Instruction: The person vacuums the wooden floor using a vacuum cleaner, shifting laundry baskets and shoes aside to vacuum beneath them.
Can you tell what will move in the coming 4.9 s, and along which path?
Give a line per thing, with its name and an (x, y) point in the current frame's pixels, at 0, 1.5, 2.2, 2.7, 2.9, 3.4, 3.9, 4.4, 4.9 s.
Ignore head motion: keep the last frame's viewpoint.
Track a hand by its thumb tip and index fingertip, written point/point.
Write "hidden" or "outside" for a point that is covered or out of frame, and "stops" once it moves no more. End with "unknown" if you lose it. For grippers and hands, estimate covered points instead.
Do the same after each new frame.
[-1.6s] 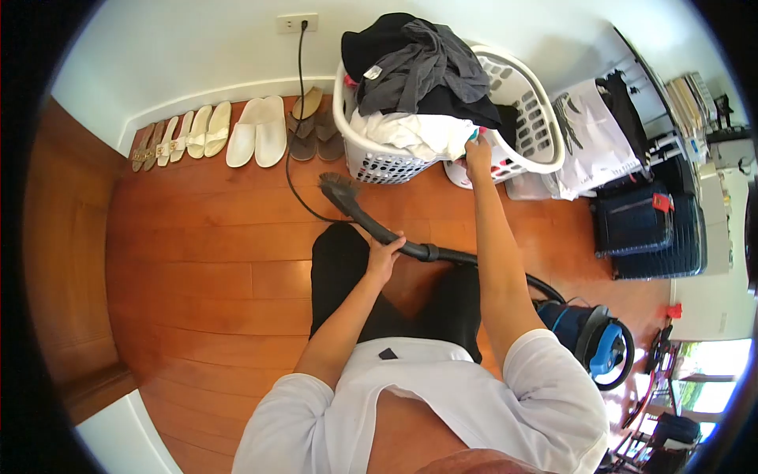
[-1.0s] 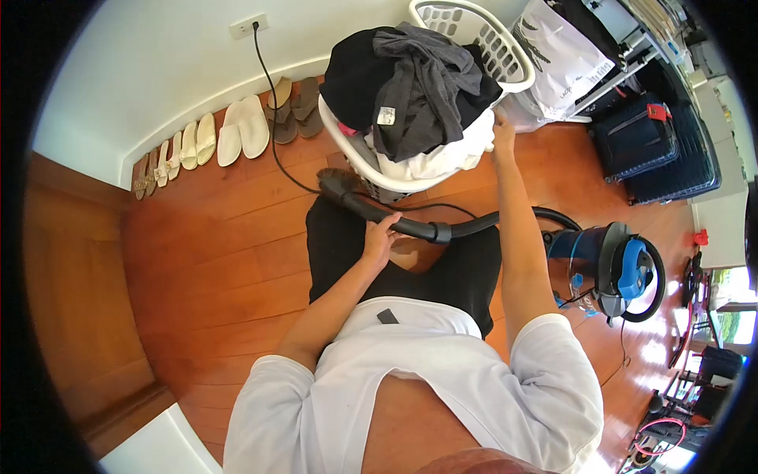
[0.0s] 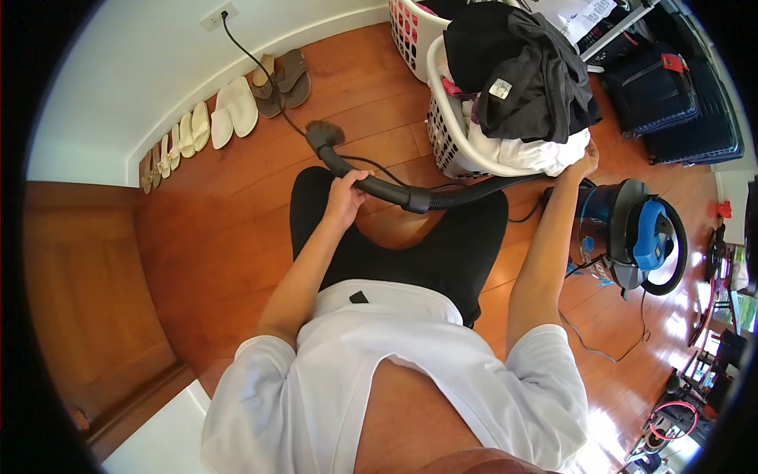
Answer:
black vacuum hose with brush nozzle: (353, 177) (319, 133) (281, 126) (254, 121) (267, 99) (328, 94) (333, 60) (366, 49) (336, 60)
blue and black vacuum canister: (622, 232) (614, 232) (561, 273) (533, 301) (536, 294) stops
left hand: (361, 171)/(367, 172) (327, 124)/(330, 125) (286, 117)/(291, 117) (253, 107)/(259, 107) (270, 88)/(274, 94) (333, 86)/(324, 91) (338, 56)/(329, 59) (371, 48)/(352, 47) (344, 59)/(335, 60)
right hand: (582, 135)/(584, 134) (662, 229)/(668, 232) (620, 284)/(628, 280) (575, 327)/(590, 328) (420, 154)/(443, 144) (321, 110)/(332, 102) (330, 71)/(336, 75) (360, 66)/(374, 64) (333, 74)/(343, 63)

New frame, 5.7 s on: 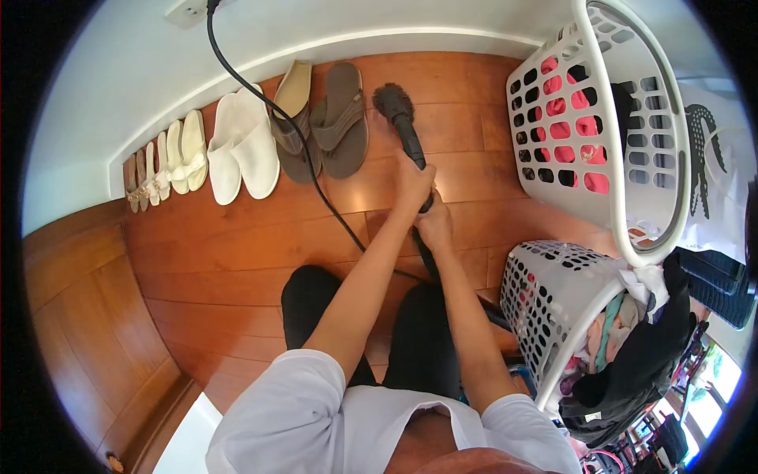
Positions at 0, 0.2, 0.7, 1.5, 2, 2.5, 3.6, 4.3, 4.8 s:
black vacuum hose with brush nozzle: (418, 166) (479, 169) (423, 234) (428, 458) outside outside (157, 430) (77, 339) (167, 318)
blue and black vacuum canister: (529, 414) (529, 414) (529, 414) (529, 414) (529, 414) (529, 414) (462, 445) (398, 390) (398, 390)
left hand: (434, 166)/(418, 155) (480, 173)/(464, 156) (442, 235)/(413, 218) (285, 341)/(274, 323) (266, 351)/(244, 329) outside (188, 454)/(137, 415) (112, 395)/(85, 350) (230, 407)/(237, 371)
right hand: (414, 208)/(428, 188) (456, 207)/(471, 198) (422, 290)/(432, 269) (396, 454)/(458, 452) outside outside outside outside (116, 287)/(156, 176)

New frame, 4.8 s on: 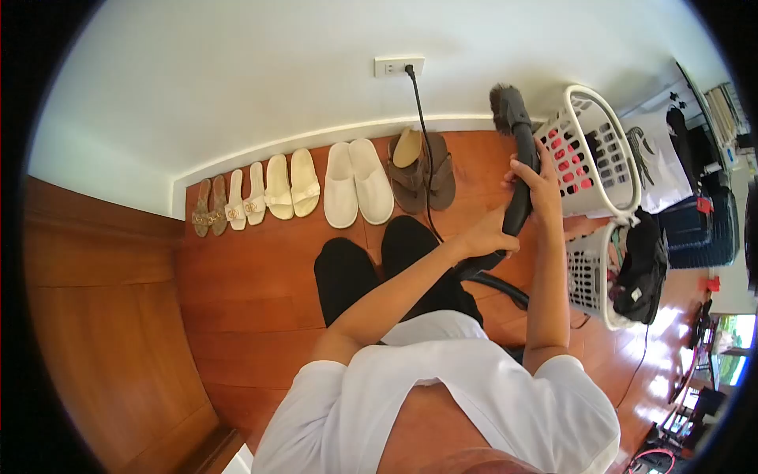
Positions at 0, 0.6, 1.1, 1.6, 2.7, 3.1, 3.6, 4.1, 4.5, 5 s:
black vacuum hose with brush nozzle: (525, 178) (516, 151) (517, 132) (489, 138) (485, 137) (464, 149) (505, 155) (479, 197) (482, 199) (481, 189)
left hand: (519, 247)/(520, 224) (512, 183)/(506, 151) (512, 149)/(508, 132) (486, 157)/(479, 145) (504, 171)/(486, 158) (476, 178)/(460, 162) (505, 186)/(491, 164) (487, 252)/(473, 231) (464, 229)/(458, 215) (444, 226)/(442, 217)
right hand: (515, 160)/(531, 139) (517, 129)/(521, 131) (519, 113)/(521, 117) (490, 117)/(495, 118) (469, 122)/(467, 121) (453, 128)/(458, 121) (497, 141)/(502, 144) (473, 194)/(480, 185) (478, 205)/(484, 196) (472, 191)/(477, 185)

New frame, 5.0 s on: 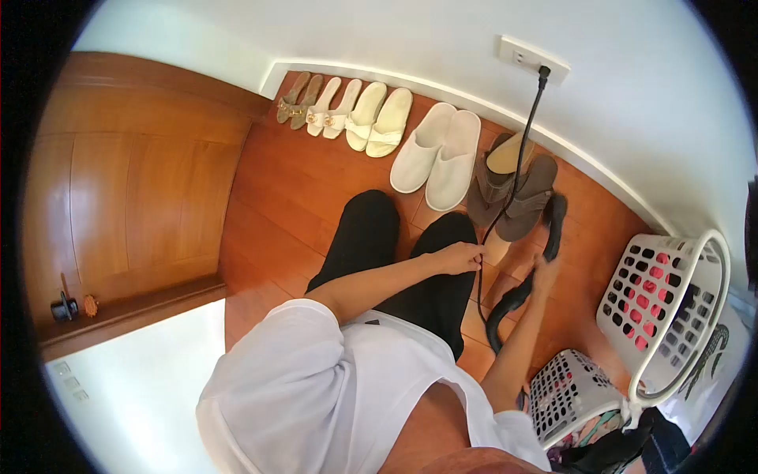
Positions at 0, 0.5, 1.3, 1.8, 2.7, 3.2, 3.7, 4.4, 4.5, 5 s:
black vacuum hose with brush nozzle: (548, 255) (564, 270) (494, 169) (435, 139) (360, 96) (324, 90) (281, 73) (326, 81) (336, 83) (424, 113)
black power cord: (513, 190) (510, 197) (462, 111) stops
left hand: (477, 268)/(485, 255) (475, 289)/(487, 265) (477, 222)/(486, 203) (418, 160)/(426, 162) (367, 122)/(367, 123) (335, 101)/(336, 106) (290, 78)/(291, 78) (343, 95)/(343, 96) (350, 98)/(349, 98) (442, 150)/(435, 139)
right hand: (538, 251)/(549, 247) (557, 259)/(565, 255) (488, 145)/(497, 147) (439, 116)/(441, 122) (349, 90)/(358, 87) (311, 89)/(319, 83) (269, 73)/(275, 70) (310, 78)/(317, 74) (323, 80)/(331, 75) (406, 106)/(418, 104)

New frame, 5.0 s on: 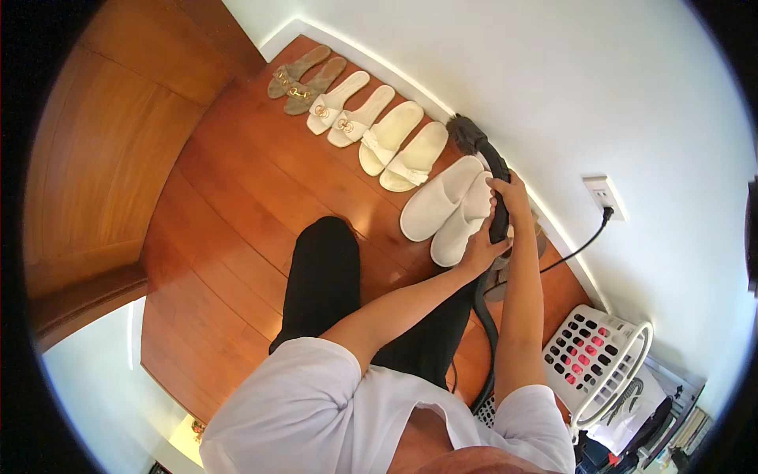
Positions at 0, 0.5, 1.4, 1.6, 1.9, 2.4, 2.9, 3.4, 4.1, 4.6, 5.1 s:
black vacuum hose with brush nozzle: (501, 193) (444, 120) (297, 37) (290, 39) (275, 58) (278, 73) (351, 111) (466, 171) (578, 422) (504, 377) (541, 323)
left hand: (511, 242)/(496, 220) (468, 164)/(456, 151) (306, 46)/(305, 46) (296, 46)/(295, 46) (286, 65)/(284, 65) (290, 80)/(286, 78) (367, 138)/(357, 122) (477, 201)/(464, 179) (498, 440)/(521, 422) (483, 376)/(492, 365) (491, 345)/(497, 332)
right hand: (488, 179)/(496, 179) (415, 95)/(425, 88) (286, 26)/(293, 26) (280, 27)/(289, 26) (260, 49)/(271, 44) (260, 62)/(268, 56) (330, 91)/(346, 81) (453, 144)/(464, 138) (574, 422)/(580, 413) (506, 370)/(514, 365) (548, 310)/(550, 309)

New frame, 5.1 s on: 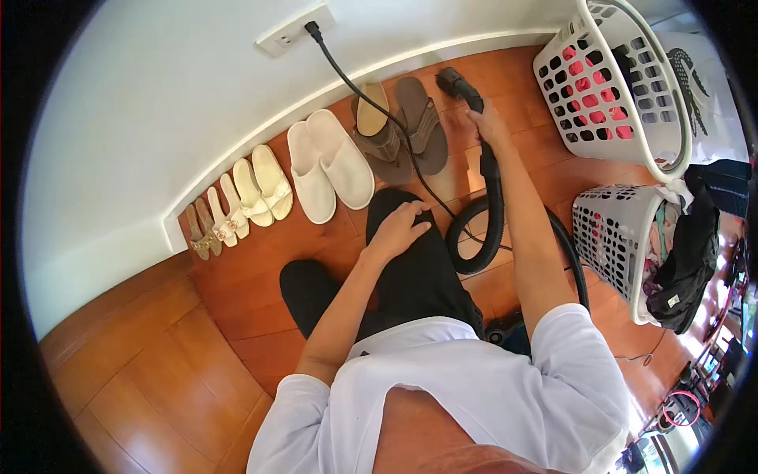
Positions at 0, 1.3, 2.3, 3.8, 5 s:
black vacuum hose with brush nozzle: (486, 133) (542, 150) (547, 392) (415, 266) (422, 240)
bunch of brown flip-flops: (399, 130) (399, 130) (399, 130) (396, 130) (306, 173)
left hand: (428, 225)/(425, 207) (384, 223)/(375, 204) (334, 206)/(339, 199) (405, 142)/(409, 128) (301, 167)/(312, 158)
right hand: (469, 118)/(478, 112) (534, 154)/(538, 149) (516, 393)/(547, 397) (405, 274)/(418, 269) (412, 243)/(424, 238)

